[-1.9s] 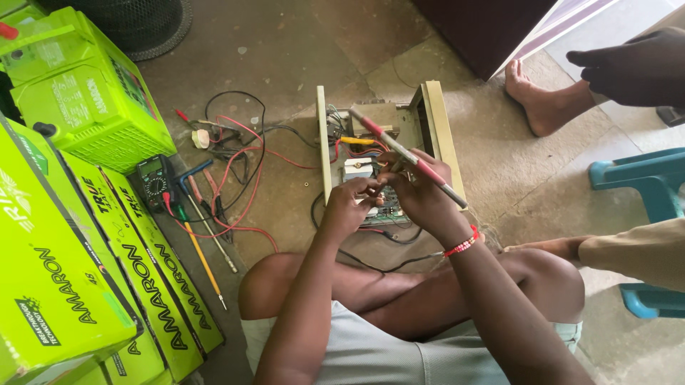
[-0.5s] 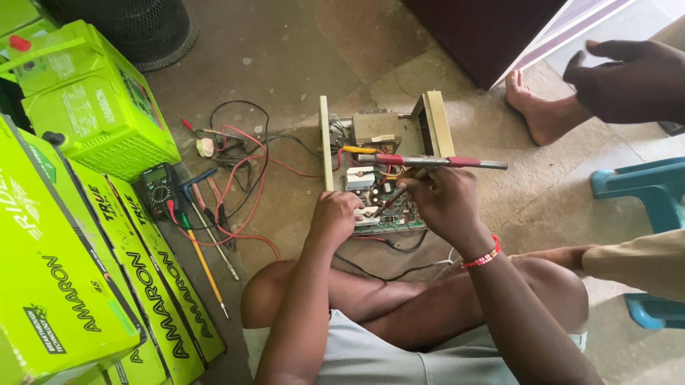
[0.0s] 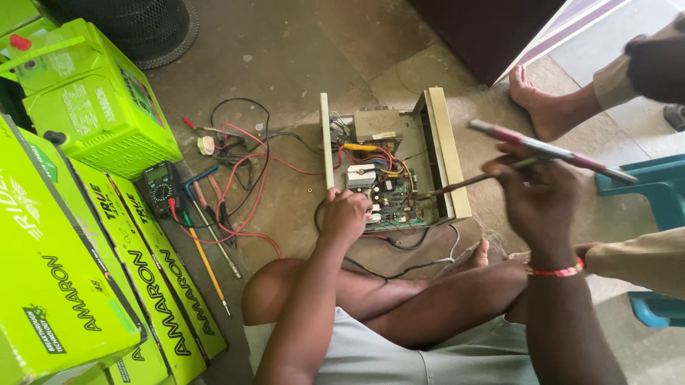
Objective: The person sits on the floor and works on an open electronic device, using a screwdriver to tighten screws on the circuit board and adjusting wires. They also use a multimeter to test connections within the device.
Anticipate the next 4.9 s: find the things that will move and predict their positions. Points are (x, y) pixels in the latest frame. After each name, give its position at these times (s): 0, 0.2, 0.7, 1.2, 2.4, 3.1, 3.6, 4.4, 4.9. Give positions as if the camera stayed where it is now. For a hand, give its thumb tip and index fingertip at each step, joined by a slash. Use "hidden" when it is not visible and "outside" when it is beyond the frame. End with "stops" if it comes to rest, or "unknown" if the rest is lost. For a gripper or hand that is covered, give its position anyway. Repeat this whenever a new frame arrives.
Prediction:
T-handle socket wrench with red grip: (538, 156) (579, 158) (575, 171) (526, 162) (479, 188) (475, 187) stops
small brass nut: hidden hidden hidden (368, 208) (309, 185) hidden hidden (295, 200) (295, 200)
left hand: (370, 214)/(369, 209) (371, 211)/(370, 209) (369, 210)/(367, 208) (367, 210)/(364, 208) (310, 186)/(306, 181) (292, 200)/(292, 196) (294, 176)/(292, 174) (338, 168)/(344, 167) (337, 170)/(342, 168)
right hand: (492, 162)/(500, 147) (535, 165)/(546, 157) (543, 175)/(549, 169) (509, 167)/(508, 169) (468, 203)/(478, 194) (443, 169)/(444, 164) (363, 180)/(358, 171) (365, 186)/(360, 179) (365, 185)/(357, 176)

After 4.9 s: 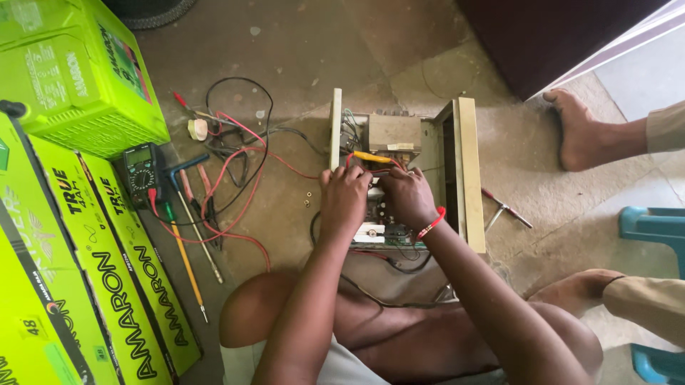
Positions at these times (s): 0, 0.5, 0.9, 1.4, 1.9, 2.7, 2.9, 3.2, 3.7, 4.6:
small metal washer: hidden hidden hidden hidden hidden hidden hidden (360, 185) (299, 194) hidden
left hand: (362, 184)/(368, 181) (361, 184)/(366, 182) (362, 183)/(366, 181) (356, 178)/(360, 172) (362, 185)/(360, 178) (366, 186)/(369, 182) (369, 184)/(367, 182) (364, 181)/(361, 180) (300, 192)/(297, 195) (297, 196)/(297, 198)
right hand: (389, 200)/(380, 189) (383, 193)/(373, 178) (381, 192)/(373, 177) (388, 196)/(381, 186) (391, 192)/(383, 181) (389, 192)/(383, 185) (388, 191)/(383, 186) (392, 198)/(385, 187) (396, 259)/(394, 247) (397, 258)/(394, 243)

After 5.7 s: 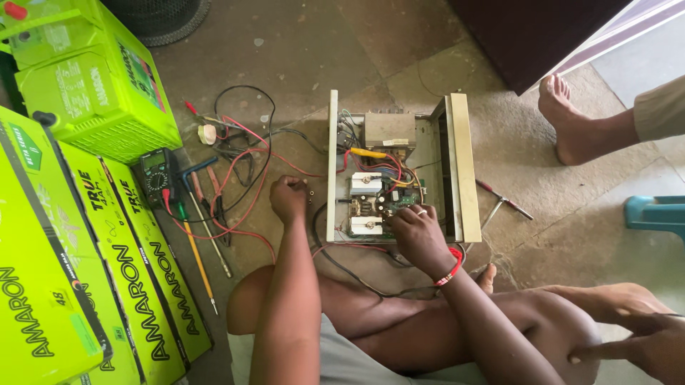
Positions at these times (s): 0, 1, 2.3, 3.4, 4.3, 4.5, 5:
grey sleeved transformer wire: (412, 212) (419, 108) (430, 123) stops
orange sleeved transformer wire: (401, 182) (401, 182) (401, 161) (402, 138) stops
left hand: (304, 180)/(297, 182) (379, 181)/(374, 174) (378, 176)/(376, 167) (352, 160)/(354, 155) stops
right hand: (396, 229)/(390, 225) (425, 108)/(422, 109) (397, 177)/(396, 174) (409, 148)/(406, 146) (416, 149)/(410, 145) stops

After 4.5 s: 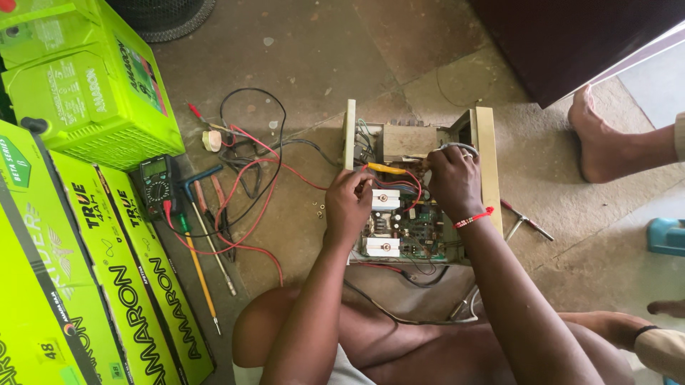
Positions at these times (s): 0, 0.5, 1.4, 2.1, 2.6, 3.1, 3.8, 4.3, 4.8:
left hand: (369, 182)/(371, 176) (368, 183)/(370, 177) (368, 185)/(370, 179) (381, 204)/(380, 191) (386, 208)/(384, 199) (382, 204)/(380, 203) stops
right hand: (436, 165)/(430, 162) (436, 165)/(429, 160) (434, 178)/(436, 178) (396, 272)/(397, 257) (392, 261)/(388, 244) (389, 258)/(388, 246) (383, 259)/(387, 256) stops

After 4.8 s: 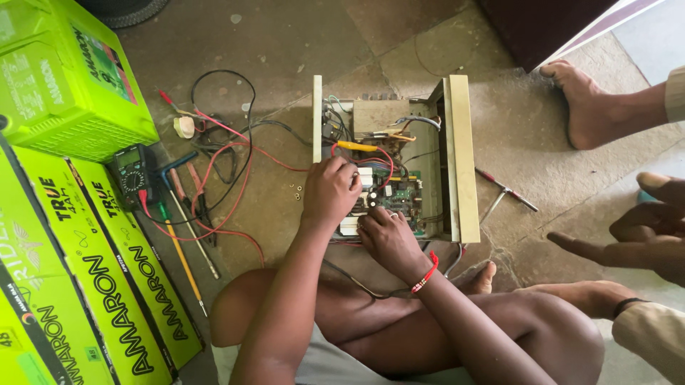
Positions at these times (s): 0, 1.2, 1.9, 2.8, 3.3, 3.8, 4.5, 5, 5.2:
left hand: (358, 175)/(353, 175) (351, 174)/(346, 174) stops

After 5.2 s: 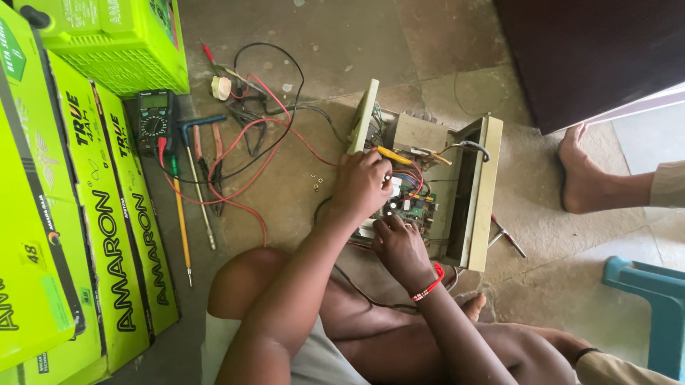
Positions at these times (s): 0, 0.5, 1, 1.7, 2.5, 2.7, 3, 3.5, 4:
small brass nut: (387, 179) (322, 158) (317, 164) (309, 173) stops
small brass nut: hidden (405, 224) (391, 254) (318, 251) (299, 207) stops
left hand: (388, 180)/(385, 174) (323, 160)/(317, 157) (306, 173)/(303, 168) (309, 153)/(306, 145) (283, 142)/(284, 139) (296, 145)/(298, 142) (312, 146)/(313, 144) (315, 145)/(317, 146) (317, 144)/(317, 144)
right hand: (379, 238)/(378, 232) (412, 232)/(409, 221) (388, 259)/(389, 249) (320, 257)/(322, 246) (292, 225)/(293, 218) (290, 269)/(287, 258) (383, 270)/(381, 262) (378, 268)/(378, 246) (377, 267)/(375, 246)

